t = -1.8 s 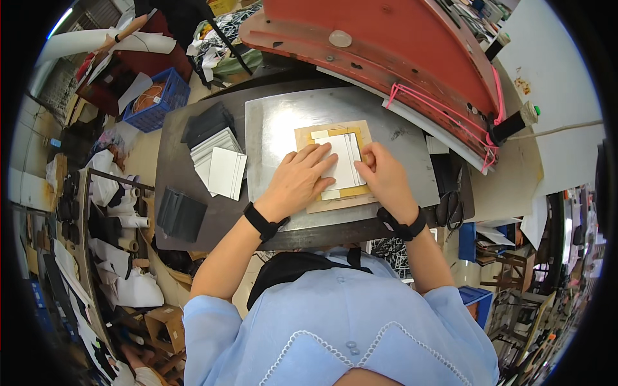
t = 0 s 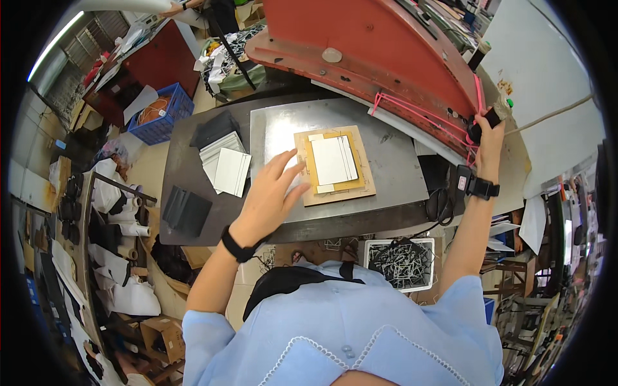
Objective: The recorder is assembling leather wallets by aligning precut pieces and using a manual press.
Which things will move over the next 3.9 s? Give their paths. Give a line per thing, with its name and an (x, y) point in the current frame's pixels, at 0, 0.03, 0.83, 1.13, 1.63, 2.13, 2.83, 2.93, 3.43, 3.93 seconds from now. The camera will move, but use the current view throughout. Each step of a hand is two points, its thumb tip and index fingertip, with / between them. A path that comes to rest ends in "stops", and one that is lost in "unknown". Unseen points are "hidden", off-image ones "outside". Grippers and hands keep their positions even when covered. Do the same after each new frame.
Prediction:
red press swing head: (401, 62) (400, 62) (358, 115) (336, 121) (333, 132) (346, 123) (391, 74) (396, 71) (396, 66) (396, 66)
black and white leather wallet piece: (334, 160) (334, 160) hidden hidden hidden hidden (337, 158) (337, 157) (333, 151) (345, 178)
left hand: (305, 188)/(304, 166) (304, 193)/(304, 171) (356, 230)/(357, 175) (238, 201)/(268, 196) (239, 215)/(269, 200) (312, 239)/(321, 184) (339, 185)/(332, 163) (338, 186)/(332, 168) (332, 177)/(332, 159) (319, 166)/(331, 169)
right hand: (478, 114)/(487, 107) (478, 117)/(487, 108) (509, 116)/(499, 99) (500, 125)/(478, 111) (487, 140)/(467, 135) (511, 116)/(487, 100) (486, 142)/(482, 120) (480, 138)/(493, 124) (345, 173)/(339, 159) (367, 172)/(357, 165)

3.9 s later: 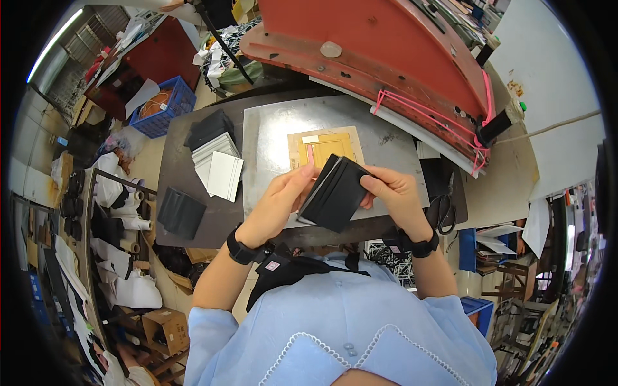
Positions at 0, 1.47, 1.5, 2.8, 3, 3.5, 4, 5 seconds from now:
black and white leather wallet piece: (335, 193) (314, 213) (309, 214) (185, 214) stops
black and white leather wallet piece: (225, 176) (225, 176) (225, 176) (244, 172) (319, 196) (333, 164) (328, 164) (324, 162)
left hand: (312, 174)/(326, 175) (297, 209)/(298, 197) (293, 211)/(294, 201) (221, 178)/(222, 176) (295, 197)/(294, 192) (304, 179)/(303, 164) (312, 184)/(311, 159) (316, 186)/(317, 171)
right hand: (364, 180)/(354, 171) (341, 209)/(341, 200) (336, 211)/(336, 201) (343, 213)/(337, 202) (338, 207)/(334, 205) (347, 167)/(349, 167) (344, 168)/(348, 169) (345, 167)/(348, 150)

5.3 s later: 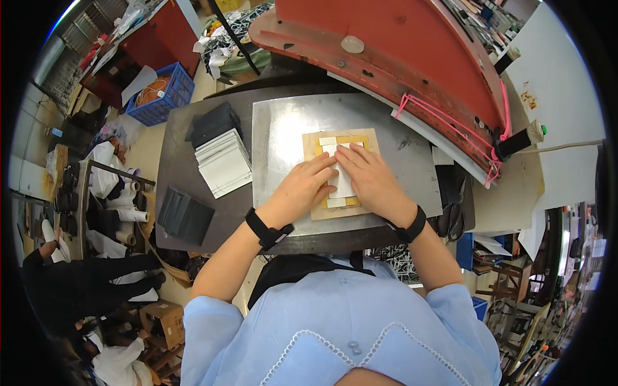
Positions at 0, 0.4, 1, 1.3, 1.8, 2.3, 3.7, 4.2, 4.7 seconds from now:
red press swing head: (425, 64) (425, 64) (425, 64) (425, 64) (424, 63) (430, 135) (343, 133) (396, 108) (417, 73)
black and white leather wallet piece: (343, 172) (342, 172) (361, 177) (360, 181) (359, 231) (359, 231) (359, 231) (359, 231) (350, 169)
left hand: (332, 190)/(335, 174) (329, 190)/(332, 173) (327, 186)/(331, 172) (324, 177)/(328, 161) (332, 236)/(337, 226) (420, 296)/(439, 209) (194, 289)/(264, 237) (411, 275)/(436, 222) (345, 192)/(344, 172)
right hand: (354, 176)/(340, 154) (354, 186)/(341, 164) (364, 207)/(356, 185) (516, 140)/(533, 139) (498, 143)/(508, 134) (541, 179)/(547, 159) (526, 167)/(504, 145) (528, 192)/(508, 151) (518, 165)/(523, 147)

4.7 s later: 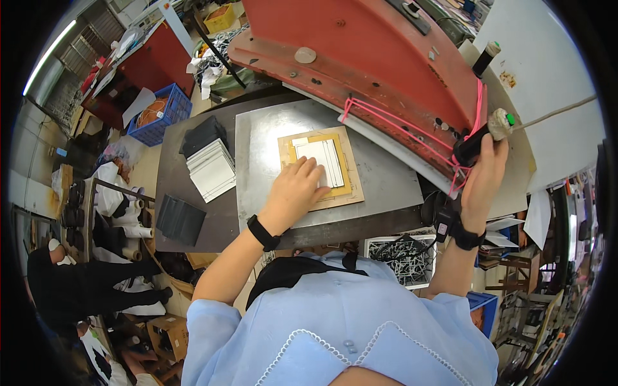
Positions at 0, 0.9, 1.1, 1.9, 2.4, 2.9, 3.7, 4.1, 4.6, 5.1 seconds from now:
black and white leather wallet piece: (322, 164) (325, 181) (325, 190) (316, 168) (341, 212) (317, 208) (184, 221) stops
black and white leather wallet piece: (213, 178) (213, 178) (213, 178) (213, 178) (213, 178) (213, 178) (213, 178) (213, 176) (317, 196) (326, 166)
left hand: (323, 188)/(319, 169) (313, 183)/(309, 156) (314, 192)/(308, 153) (303, 182)/(292, 146) (339, 214)/(336, 159) (290, 207)/(294, 191) (218, 196)/(205, 175) (211, 182)/(206, 179) (303, 194)/(304, 191) (295, 183)/(293, 172)
right hand: (490, 136)/(496, 119) (355, 164)/(350, 161) (351, 185)/(352, 172) (400, 250)/(398, 243) (392, 215)/(385, 207) (339, 196)/(337, 189) (346, 199)/(339, 191) (354, 204)/(348, 196) (332, 199)/(329, 198) (338, 164)/(343, 158)

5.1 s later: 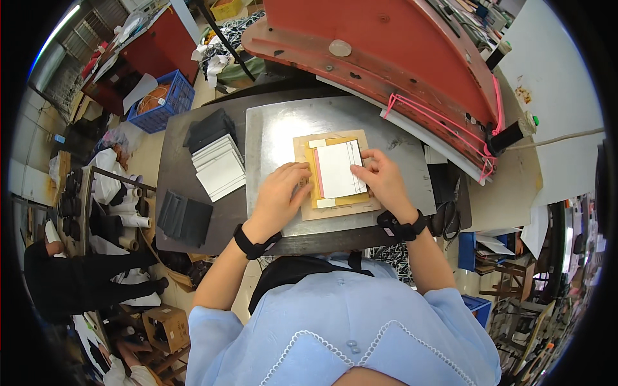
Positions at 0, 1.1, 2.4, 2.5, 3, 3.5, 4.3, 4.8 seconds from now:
left hand: (310, 187)/(308, 175) (318, 184)/(318, 169) (323, 192)/(322, 175) (323, 191)/(321, 175) (321, 190)/(322, 176) (321, 191)/(324, 174) (322, 183)/(324, 166) (354, 259)/(363, 241)
right hand: (354, 169)/(358, 162) (349, 169)/(355, 161) (348, 173)/(355, 159) (349, 176)/(356, 156) (349, 180)/(354, 156) (346, 185)/(334, 163) (509, 122)/(520, 117) (483, 169)/(504, 144)

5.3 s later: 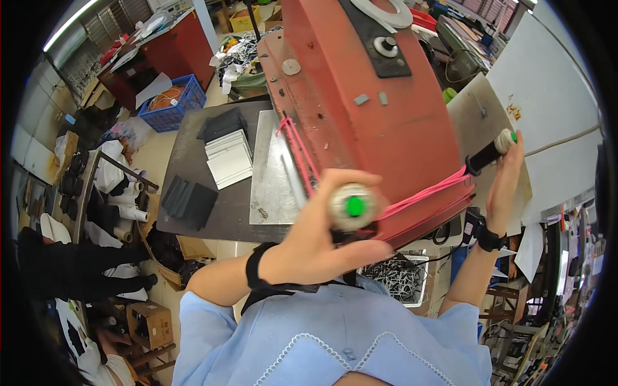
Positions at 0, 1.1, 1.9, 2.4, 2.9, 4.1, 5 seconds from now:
red press swing head: (369, 121) (337, 138) (393, 98) (412, 82) stops
black and white leather wallet piece: (336, 167) (336, 167) (336, 167) (336, 160) (353, 163) (203, 198) (181, 197)
thin leather offcut strip: hidden hidden hidden hidden (329, 142) (378, 165) hidden
left hand: (385, 262)/(373, 182) (196, 213)/(252, 193) (348, 206)/(348, 177) (334, 187)/(334, 175) (332, 169)/(334, 154) (196, 203)/(183, 192) (233, 178)/(222, 156)
right hand: (518, 146)/(516, 132) (502, 161)/(477, 148) (483, 181)/(471, 153) (350, 185)/(347, 169) (377, 172)/(371, 169) (398, 195)/(400, 188) (385, 217)/(383, 208)

